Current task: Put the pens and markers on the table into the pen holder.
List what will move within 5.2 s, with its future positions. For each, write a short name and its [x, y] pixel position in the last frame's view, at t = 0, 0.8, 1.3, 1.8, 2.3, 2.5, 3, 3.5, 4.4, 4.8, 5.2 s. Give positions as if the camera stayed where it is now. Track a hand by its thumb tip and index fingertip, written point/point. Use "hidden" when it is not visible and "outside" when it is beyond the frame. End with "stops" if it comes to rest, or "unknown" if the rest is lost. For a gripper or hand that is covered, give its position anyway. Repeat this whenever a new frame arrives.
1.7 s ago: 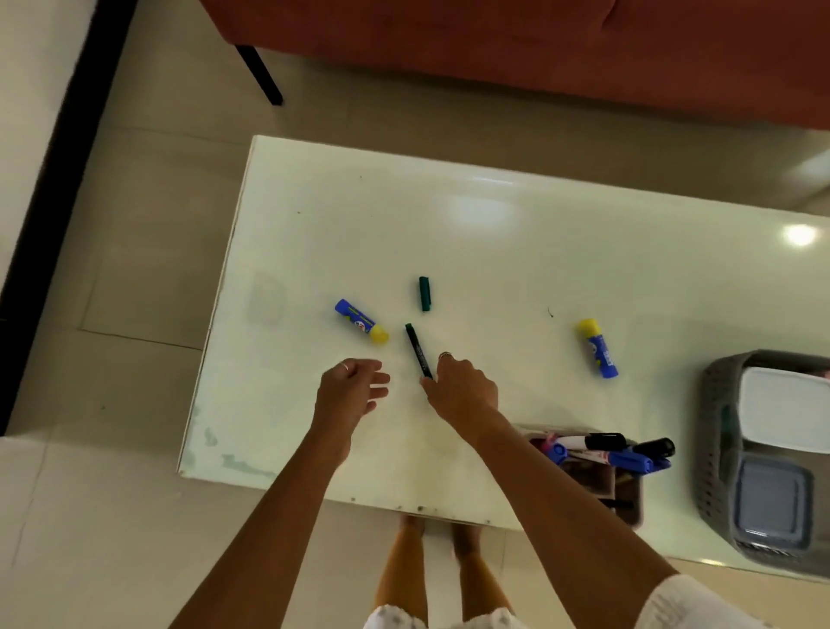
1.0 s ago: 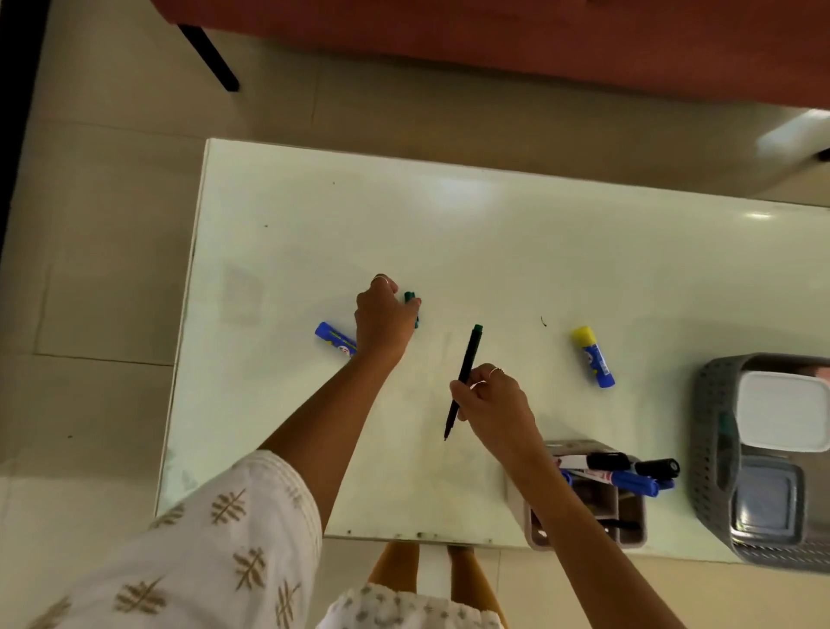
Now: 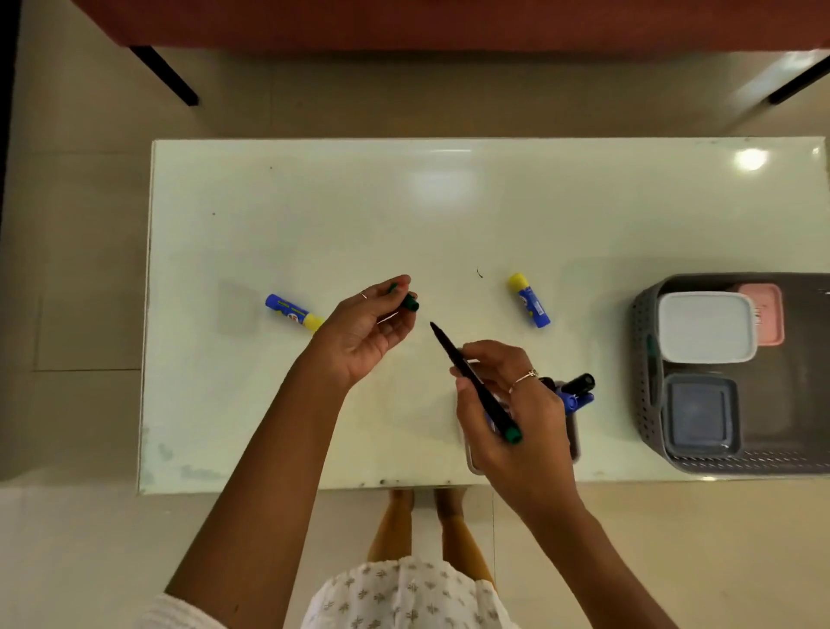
black pen with green end: [477, 384] [501, 417] [511, 435] [473, 491] [461, 487] [473, 462] [479, 431] [472, 420] [471, 429] stops
green pen cap: [406, 300] [447, 360] [479, 400] [450, 456] [460, 463] [473, 432] [486, 413] [471, 406] stops
blue glue stick with yellow cap: [529, 300] [529, 300] [529, 300] [529, 300] [529, 300] [529, 300] [529, 300] [529, 300] [529, 300] [518, 287] [542, 303]
left hand: [405, 289]/[412, 281] [452, 349]/[458, 335] [469, 378]/[486, 376] [442, 435]/[457, 428] [455, 433]/[468, 428] [467, 419]/[483, 419] [442, 415]/[452, 402] [421, 428]/[433, 418] [411, 375]/[424, 370] [398, 363]/[409, 362] [398, 380]/[411, 378]
right hand: [454, 382]/[456, 353] [490, 434]/[491, 411] [496, 445]/[496, 427] [465, 501]/[463, 492] [475, 514]/[467, 471] [482, 492]/[477, 464] [481, 449]/[481, 430] [470, 438]/[483, 404] [505, 314]/[500, 307] [532, 296]/[519, 261] [545, 295]/[551, 270]

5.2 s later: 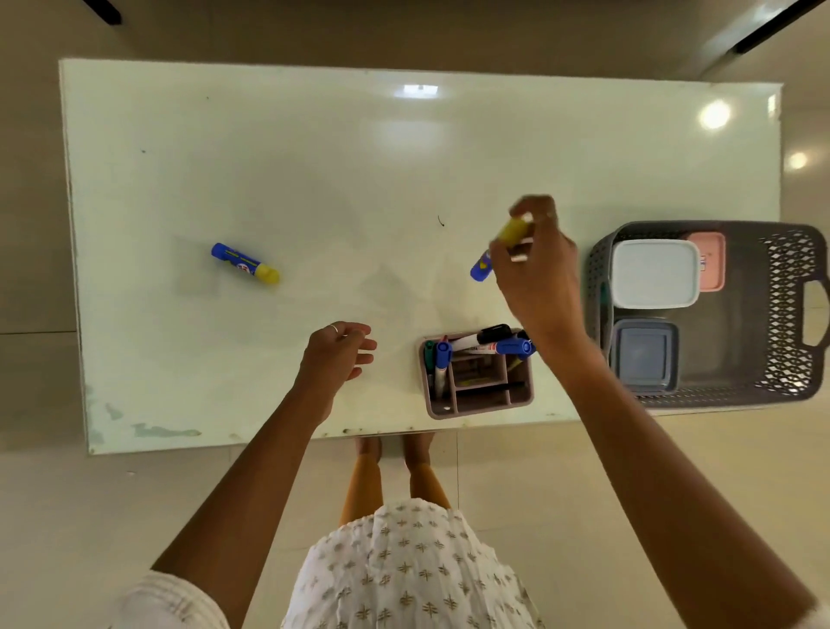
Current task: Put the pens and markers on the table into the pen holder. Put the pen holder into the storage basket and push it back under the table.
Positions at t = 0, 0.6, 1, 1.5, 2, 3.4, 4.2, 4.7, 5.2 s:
black pen with green end: [431, 377] [431, 377] [431, 377] [431, 377] [431, 377] [431, 377] [431, 377] [430, 377] [532, 323]
green pen cap: [429, 353] [429, 353] [429, 353] [429, 353] [429, 353] [429, 353] [429, 353] [426, 348] [542, 287]
blue glue stick with yellow cap: [499, 249] [477, 370] [467, 371] [485, 369] [485, 369] [485, 369] [485, 369] [488, 365] [603, 338]
blue glue stick with yellow cap: [245, 263] [245, 263] [245, 263] [245, 263] [245, 263] [471, 379] [476, 377] [473, 373] [582, 340]
pink pen holder: [476, 374] [476, 374] [476, 374] [476, 374] [476, 374] [476, 374] [476, 374] [475, 373] [586, 342]
left hand: [356, 331]/[370, 329] [367, 359]/[380, 356] [357, 382]/[370, 378] [269, 391]/[280, 386] [206, 362]/[219, 352] [340, 382]/[347, 374] [440, 405]/[407, 372] [444, 407]/[419, 352] [532, 358]/[523, 286]
right hand: [502, 240]/[509, 213] [480, 375]/[481, 358] [478, 387]/[471, 373] [327, 345]/[313, 333] [275, 303]/[232, 276] [473, 391]/[467, 376] [543, 391]/[546, 374] [534, 385]/[518, 372] [645, 379]/[622, 368]

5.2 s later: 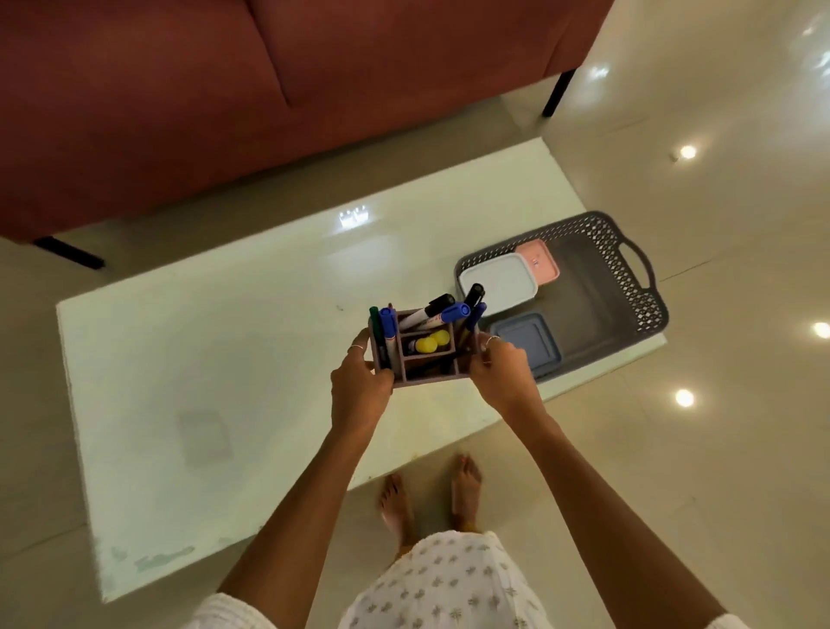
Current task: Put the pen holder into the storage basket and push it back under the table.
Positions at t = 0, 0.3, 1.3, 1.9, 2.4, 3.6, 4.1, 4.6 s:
black pen with green end: [381, 346] [481, 292] [613, 245] [603, 249] [602, 250] hidden hidden hidden
green pen cap: [376, 320] [481, 268] [635, 235] [624, 239] [622, 239] [600, 242] [552, 262] [483, 314]
blue glue stick with yellow cap: [437, 338] [535, 301] [620, 279] [610, 282] [622, 274] [597, 282] [547, 306] [477, 363]
blue glue stick with yellow cap: [423, 345] [519, 304] [629, 287] [620, 290] [631, 281] [606, 291] [556, 315] [485, 373]
pink pen holder: [425, 345] [522, 304] [628, 285] [618, 288] [626, 276] [598, 285] [548, 308] [477, 365]
gray storage basket: [562, 298] [562, 298] [562, 298] [562, 298] [562, 298] [537, 299] [486, 324] [415, 380]
left hand: [387, 369]/[367, 325] [477, 319]/[464, 276] [588, 252]/[602, 238] [578, 257]/[592, 241] [560, 256]/[558, 244] [456, 340]/[452, 335] [397, 370]/[394, 363] [314, 437]/[316, 424]
right hand: [479, 354]/[466, 354] [574, 326]/[563, 331] [619, 321]/[639, 308] [614, 319]/[624, 312] [668, 316]/[679, 305] [633, 271]/[621, 275] [587, 293]/[574, 297] [520, 348]/[510, 351]

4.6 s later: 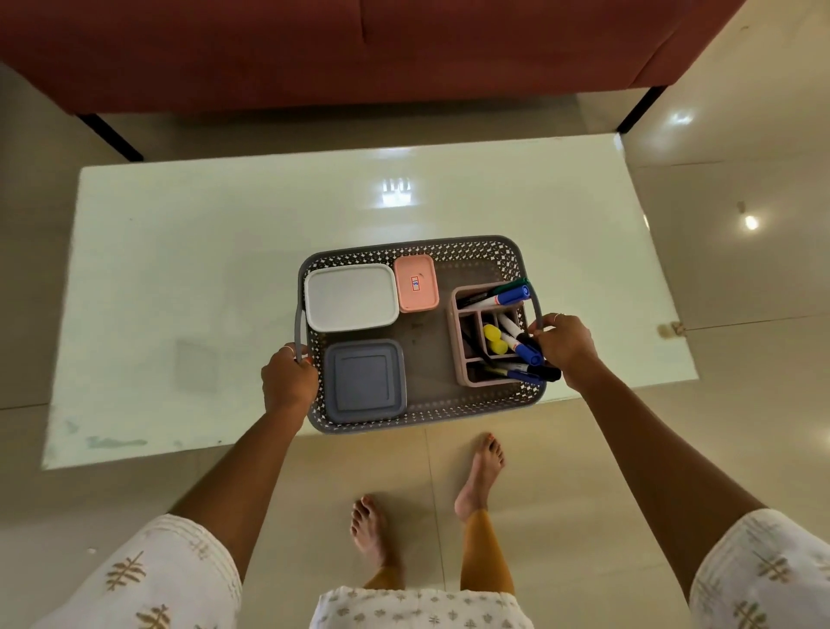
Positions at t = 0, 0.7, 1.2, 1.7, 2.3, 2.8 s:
green pen cap: [512, 284] [413, 468] [374, 610] [285, 582] hidden hidden
blue glue stick with yellow cap: [492, 332] [390, 534] outside outside [308, 432] [304, 391]
blue glue stick with yellow cap: [498, 345] [399, 552] outside outside [312, 442] [307, 400]
pink pen holder: [492, 335] [395, 537] outside outside [307, 435] [305, 398]
gray storage basket: [420, 333] [313, 535] outside outside [253, 426] [264, 394]
left hand: [299, 360]/[305, 350] [167, 606]/[178, 574] outside outside [270, 605]/[259, 591] [186, 404]/[191, 398]
right hand: [542, 330]/[530, 332] [452, 535]/[433, 540] outside outside [320, 455]/[318, 451] [331, 395]/[332, 389]

